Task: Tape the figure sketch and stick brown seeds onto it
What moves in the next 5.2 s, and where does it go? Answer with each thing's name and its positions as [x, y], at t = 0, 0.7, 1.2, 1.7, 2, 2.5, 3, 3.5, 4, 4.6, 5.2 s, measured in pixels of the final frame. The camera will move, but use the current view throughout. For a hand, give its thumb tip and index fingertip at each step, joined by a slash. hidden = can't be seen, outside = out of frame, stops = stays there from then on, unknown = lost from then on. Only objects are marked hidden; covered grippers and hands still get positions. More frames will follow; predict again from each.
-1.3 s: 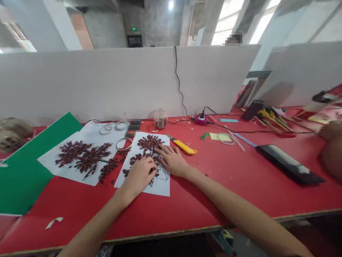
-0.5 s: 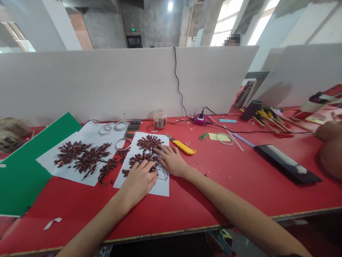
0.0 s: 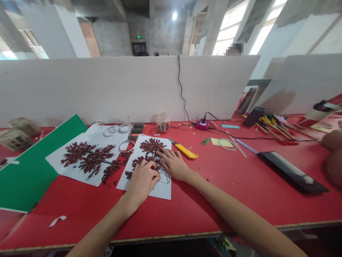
left hand: [161, 176]/[160, 180] [117, 160]/[119, 164] [161, 172]/[162, 174] [161, 176]/[165, 179] [162, 179]/[163, 182] [161, 177]/[163, 178] [161, 177]/[161, 178] [113, 160]/[115, 159] [114, 160]/[116, 162] [158, 178]/[161, 181] [159, 184]/[163, 188]

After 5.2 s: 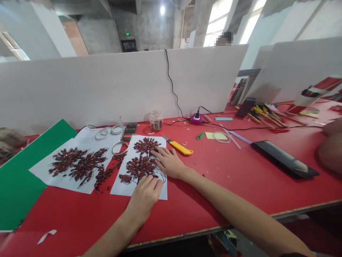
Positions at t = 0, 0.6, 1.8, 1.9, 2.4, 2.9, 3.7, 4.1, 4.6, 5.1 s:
left hand: [155, 184]/[159, 188] [155, 178]/[159, 181] [155, 177]/[160, 177] [155, 177]/[160, 177] [152, 169]/[155, 165] [155, 178]/[158, 176] [105, 166]/[109, 168] [108, 161]/[113, 161] [151, 161]/[155, 160] [154, 159]/[152, 159]
right hand: [155, 160]/[151, 152] [156, 160]/[151, 152] [155, 160]/[151, 152] [156, 160]/[151, 152] [155, 160]/[151, 152] [155, 160]/[151, 152] [156, 159]/[151, 152] [156, 159]/[151, 152] [157, 157]/[151, 151] [157, 160]/[154, 159]

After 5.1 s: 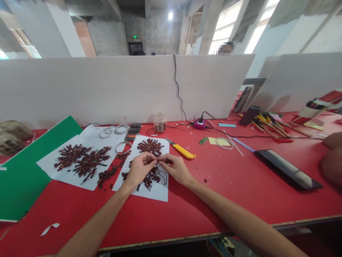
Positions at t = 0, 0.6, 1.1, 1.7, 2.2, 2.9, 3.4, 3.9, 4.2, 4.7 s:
single brown seed: [158, 161] [164, 174] [160, 180] [159, 180] hidden hidden hidden hidden hidden hidden
single brown seed: hidden hidden hidden hidden hidden hidden hidden [157, 167] [161, 170] [159, 180]
left hand: [157, 161]/[156, 160] [150, 186]/[159, 176] [149, 186]/[158, 177] [153, 186]/[160, 179] [133, 164]/[138, 162] [125, 162]/[130, 161] [118, 168]/[122, 169] [157, 170]/[159, 166] [161, 170]/[161, 167] [153, 172]/[156, 173]
right hand: [160, 162]/[157, 160] [166, 175]/[164, 175] [163, 180]/[162, 184] [162, 181]/[161, 185] [162, 174]/[158, 176] [166, 167]/[163, 171] [165, 168]/[163, 172] [164, 172]/[159, 167] [164, 171]/[161, 172] [163, 181]/[160, 183]

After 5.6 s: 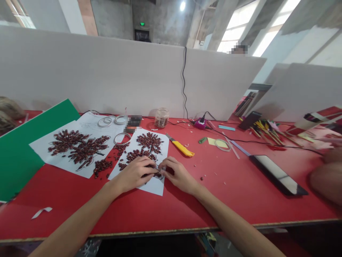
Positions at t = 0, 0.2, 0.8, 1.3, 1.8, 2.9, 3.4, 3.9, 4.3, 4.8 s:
left hand: [154, 172]/[160, 171] [130, 142]/[135, 141] [110, 154]/[111, 157] [151, 161]/[150, 166] unknown
right hand: [161, 171]/[159, 170] [160, 172]/[155, 170] [161, 168]/[154, 165] [167, 159]/[161, 157] [167, 160]/[161, 159] [163, 166]/[157, 160] stops

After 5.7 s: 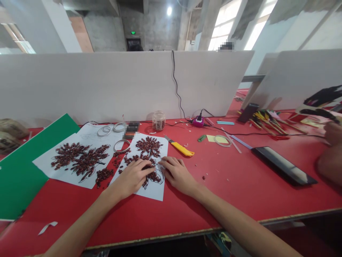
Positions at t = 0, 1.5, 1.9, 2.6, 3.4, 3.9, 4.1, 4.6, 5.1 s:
white sheet with tree sketch and seeds: [142, 165] [142, 165] [142, 165] [142, 165] [150, 164] stops
left hand: [143, 174]/[156, 170] [145, 180]/[155, 174] [162, 162]/[155, 148] [162, 162]/[149, 148] [157, 160]/[150, 150] [136, 163]/[137, 151] [128, 167]/[132, 154] [122, 168]/[133, 167] [164, 161]/[164, 157]
right hand: [164, 169]/[158, 164] [164, 175]/[153, 173] [169, 163]/[161, 157] [168, 162]/[162, 158] [165, 164]/[160, 155] [165, 165]/[159, 156] [165, 165]/[160, 156] [165, 165]/[160, 156] [169, 161]/[163, 157]

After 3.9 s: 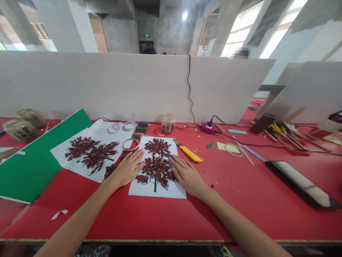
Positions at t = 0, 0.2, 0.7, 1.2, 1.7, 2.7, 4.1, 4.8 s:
single brown seed: [212, 186] [212, 186] [212, 186] [212, 186] [212, 186] [212, 186] [212, 186] [190, 180]
single brown seed: hidden hidden hidden [173, 160] [175, 169] [176, 176] hidden hidden
left hand: [144, 163]/[145, 152] [136, 167]/[140, 154] [131, 167]/[141, 166] [173, 165]/[173, 161] [175, 169]/[174, 165] [173, 178]/[175, 176] [181, 169]/[177, 154] [163, 163]/[166, 155]
right hand: [172, 168]/[167, 159] [172, 168]/[167, 158] [173, 168]/[168, 159] [178, 165]/[172, 160] [179, 170]/[176, 171] [181, 178]/[174, 177] [191, 166]/[182, 160] [216, 179]/[213, 184]

